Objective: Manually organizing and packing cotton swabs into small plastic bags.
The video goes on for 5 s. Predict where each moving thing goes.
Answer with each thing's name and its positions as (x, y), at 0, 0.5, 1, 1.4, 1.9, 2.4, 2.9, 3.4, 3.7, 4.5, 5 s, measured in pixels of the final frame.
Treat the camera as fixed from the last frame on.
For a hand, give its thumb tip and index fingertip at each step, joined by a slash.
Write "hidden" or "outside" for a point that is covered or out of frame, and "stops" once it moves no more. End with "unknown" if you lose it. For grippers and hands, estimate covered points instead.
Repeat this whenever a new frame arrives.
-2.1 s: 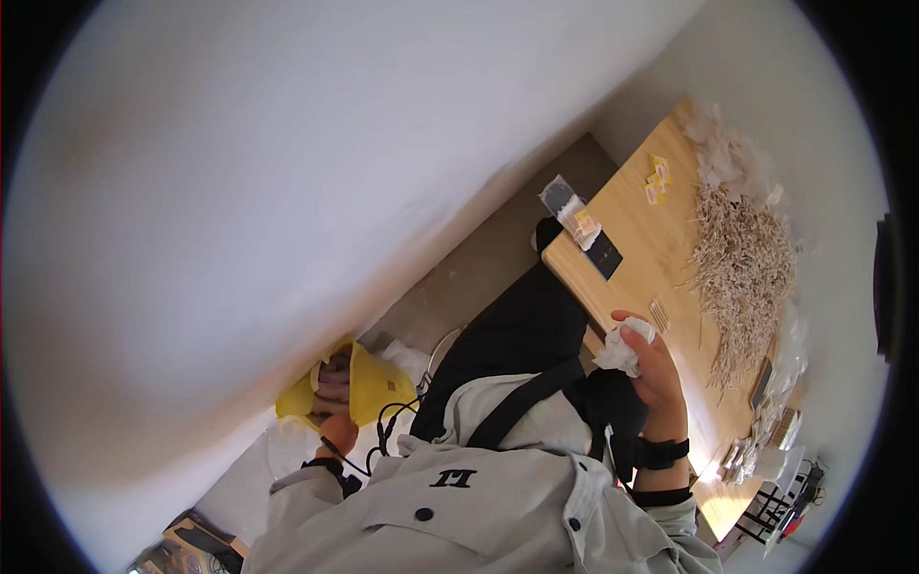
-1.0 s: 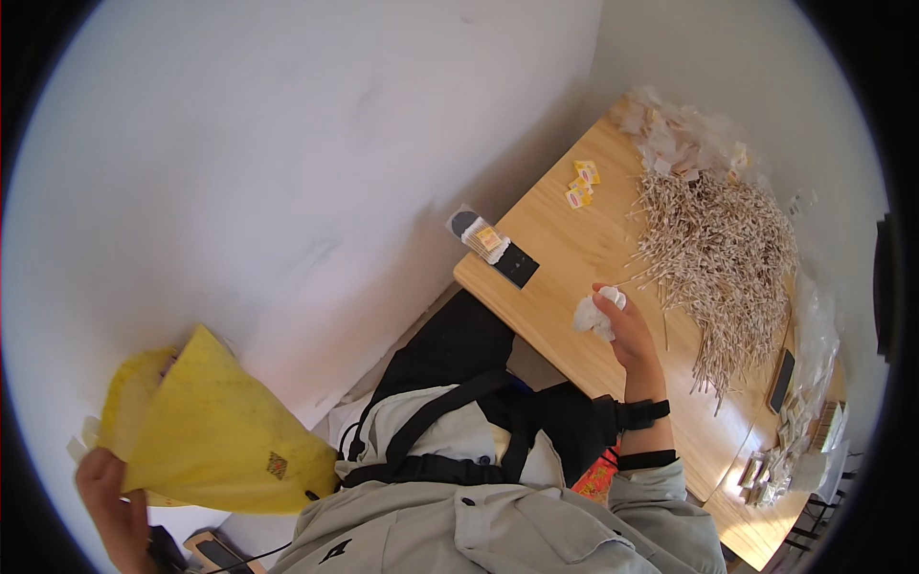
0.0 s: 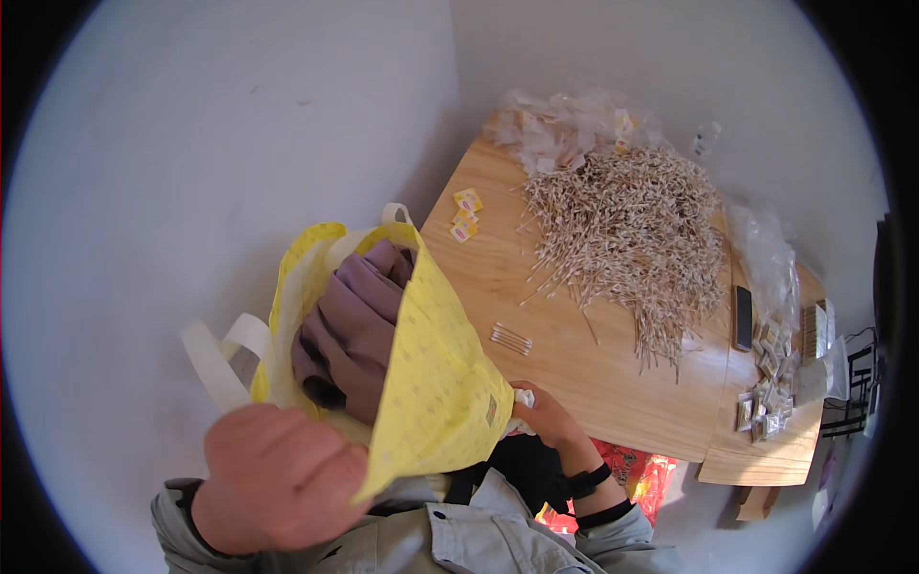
yellow tote bag: (388, 359) (405, 340) (407, 317) (415, 354) (420, 400) (420, 395) (408, 396) (400, 396) (406, 404) (415, 391) (412, 383)
crumpled white tissue: (521, 408) (556, 283) (519, 264) stops
purple garment: (352, 330) (442, 323) (438, 338) (424, 343) (421, 399) (432, 407) (421, 439) (420, 453) (438, 445) (431, 425) (433, 423)
clear plastic bag: hidden hidden hidden hidden hidden hidden hidden (416, 389) (416, 386) (413, 332) (416, 320)
left hand: (352, 472)/(346, 458) (408, 502)/(407, 489) (382, 513)/(416, 453) (404, 391)/(430, 356) (361, 438)/(381, 398) (362, 469)/(382, 435) (363, 472)/(374, 428) (378, 459)/(389, 401) (361, 481)/(380, 437) (410, 430)/(384, 409) (409, 418)/(400, 395)
right hand: (507, 404)/(503, 391) (536, 288)/(554, 265) (466, 318)/(478, 270) (413, 501)/(384, 467) (431, 408)/(425, 384) (440, 359)/(446, 328) (435, 455)/(413, 440) (434, 440)/(426, 435) (437, 387)/(440, 382) (444, 360)/(448, 349) (450, 336)/(457, 324)

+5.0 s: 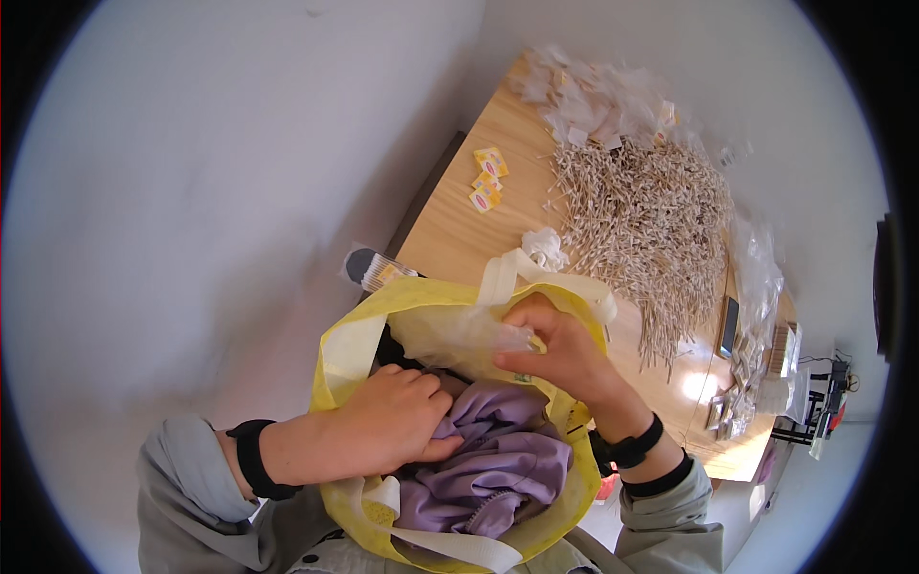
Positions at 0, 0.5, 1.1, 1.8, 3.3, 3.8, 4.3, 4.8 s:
yellow tote bag: (457, 413) (460, 409) (459, 398) (446, 397) (453, 398) (457, 467) stops
clear plastic bag: (459, 337) (457, 379) (471, 374) (463, 339) (488, 331) (450, 290) hidden hidden
white paper roll: hidden hidden hidden hidden (474, 357) (537, 337) (490, 285) (394, 323)
left hand: (447, 444)/(432, 416) (408, 427)/(408, 419) (411, 443)/(412, 440) (440, 449)/(424, 410) (416, 420)/(411, 365) (486, 427)/(490, 310) (470, 426)/(496, 330) (376, 314)/(437, 277)
right hand: (498, 357)/(503, 340) (496, 455)/(485, 434) (479, 377)/(466, 366) (455, 354)/(446, 337) (469, 384)/(451, 339) (574, 359)/(568, 277) (499, 351)/(489, 249) (731, 278)/(708, 232)

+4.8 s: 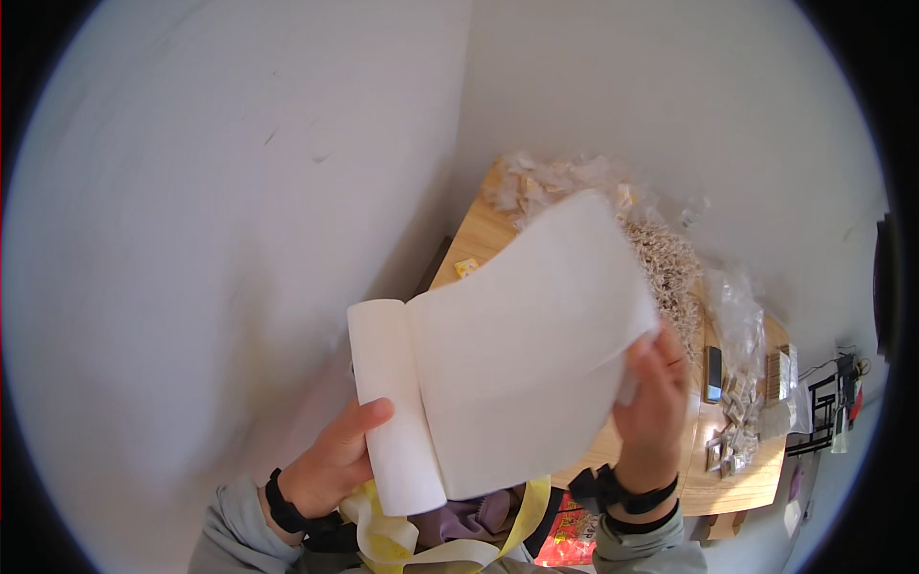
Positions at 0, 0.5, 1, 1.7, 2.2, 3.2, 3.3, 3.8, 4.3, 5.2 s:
yellow tote bag: (445, 524) (445, 524) (445, 524) (445, 524) (445, 524) (445, 524) (445, 524) (445, 524) (456, 462) (456, 473)
clear plastic bag: hidden hidden hidden hidden hidden (454, 384) (479, 394) (457, 437) (460, 460) (458, 470)
white paper roll: (395, 408) (387, 417) (376, 409) (392, 413) (400, 414) (480, 422) (487, 442) (482, 426) (475, 441) hidden
white paper sheet: (538, 352) (540, 418) (472, 417) (530, 415) (539, 417) (566, 388) (568, 408) (523, 478) (590, 380) (555, 375)
left hand: (382, 400)/(426, 375) (380, 411)/(420, 375) (376, 405)/(410, 378) (413, 430)/(417, 396) (419, 436)/(424, 402) (460, 449)/(476, 402) (456, 455)/(480, 417) (459, 469)/(450, 455) (427, 491)/(449, 480) (439, 510)/(447, 488)
right hand: (639, 346)/(617, 317) (693, 344)/(641, 295) (506, 451)/(480, 395) (617, 330)/(603, 373) (630, 332)/(621, 375) (538, 388)/(538, 378) (542, 392)/(539, 389) (511, 504)/(500, 498) (573, 352)/(567, 328) (537, 411)/(528, 348)

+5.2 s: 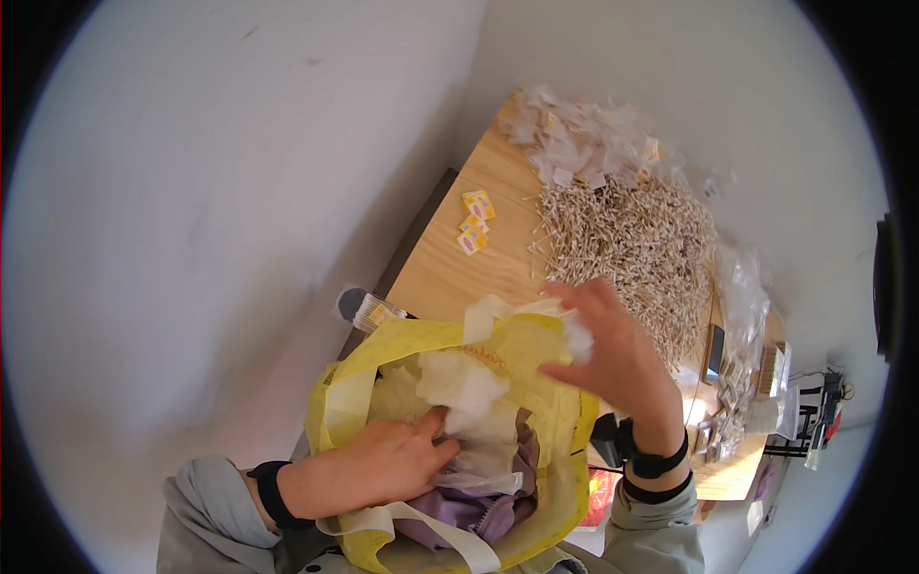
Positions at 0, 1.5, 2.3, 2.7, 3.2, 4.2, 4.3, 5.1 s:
yellow tote bag: (452, 438) (400, 493) (239, 470) (291, 454) (313, 457) hidden hidden (307, 460)
purple garment: (467, 512) (467, 566) (235, 475) (287, 439) (304, 443) hidden hidden hidden
clear plastic bag: (452, 430) (449, 548) hidden hidden hidden hidden hidden hidden
white paper sheet: (577, 337) (526, 525) (508, 524) (528, 515) (515, 519) (353, 421) (366, 432) (435, 465)
left hand: (430, 476)/(439, 452) (374, 541)/(401, 507) (187, 519)/(180, 516) (267, 481)/(264, 475) (285, 481)/(282, 475) (322, 389)/(334, 352) (343, 404)/(360, 369) outside
right hand: (552, 376)/(550, 302) (504, 537)/(475, 528) (532, 482)/(509, 440) (565, 464)/(550, 437) (561, 475)/(546, 441) (417, 449)/(415, 384) (445, 458)/(415, 381) outside

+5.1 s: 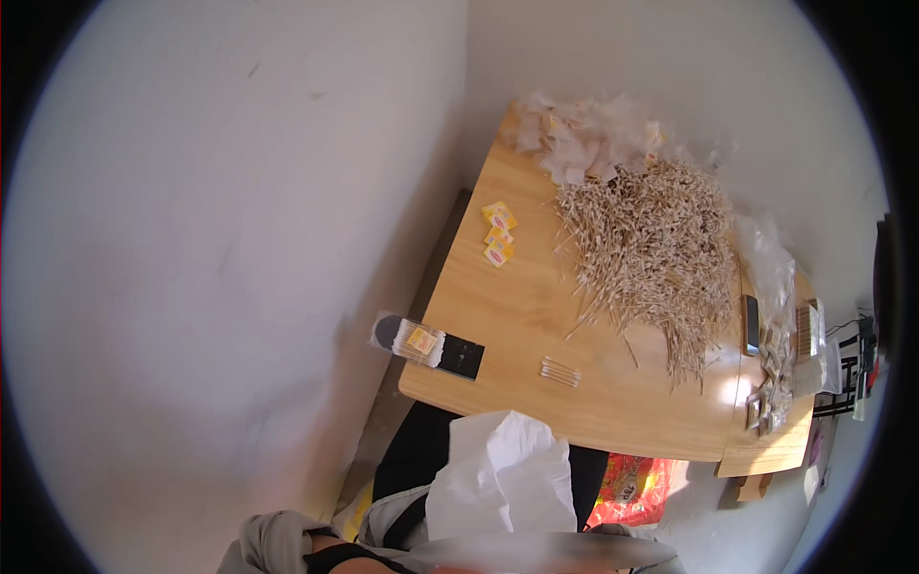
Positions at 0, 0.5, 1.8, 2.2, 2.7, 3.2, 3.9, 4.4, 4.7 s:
white paper sheet: (503, 476) (484, 492) (480, 449) (472, 446) (463, 459) (471, 453) (495, 439) (490, 376) (498, 409)
right hand: outside outside outside outside outside (500, 549)/(460, 528) (492, 466)/(492, 389) (572, 373)/(554, 348) (600, 373)/(582, 366)

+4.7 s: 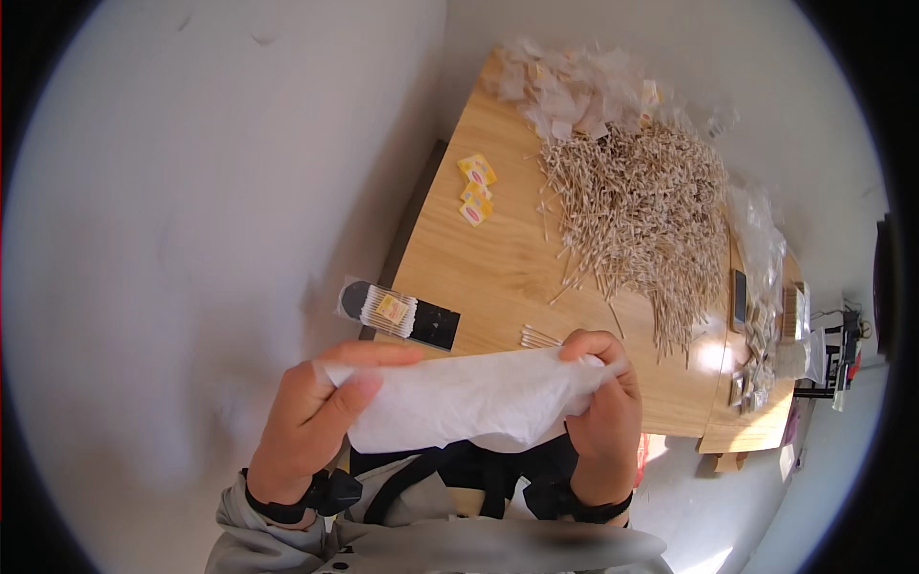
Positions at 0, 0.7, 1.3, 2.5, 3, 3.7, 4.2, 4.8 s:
white paper sheet: (467, 399) (473, 470) (547, 466) (534, 442) (519, 434) (516, 433) (487, 438) (478, 448)
left hand: (372, 382)/(398, 361) outside unknown
right hand: (579, 356)/(559, 348) (696, 515)/(717, 448) outside outside outside outside outside outside

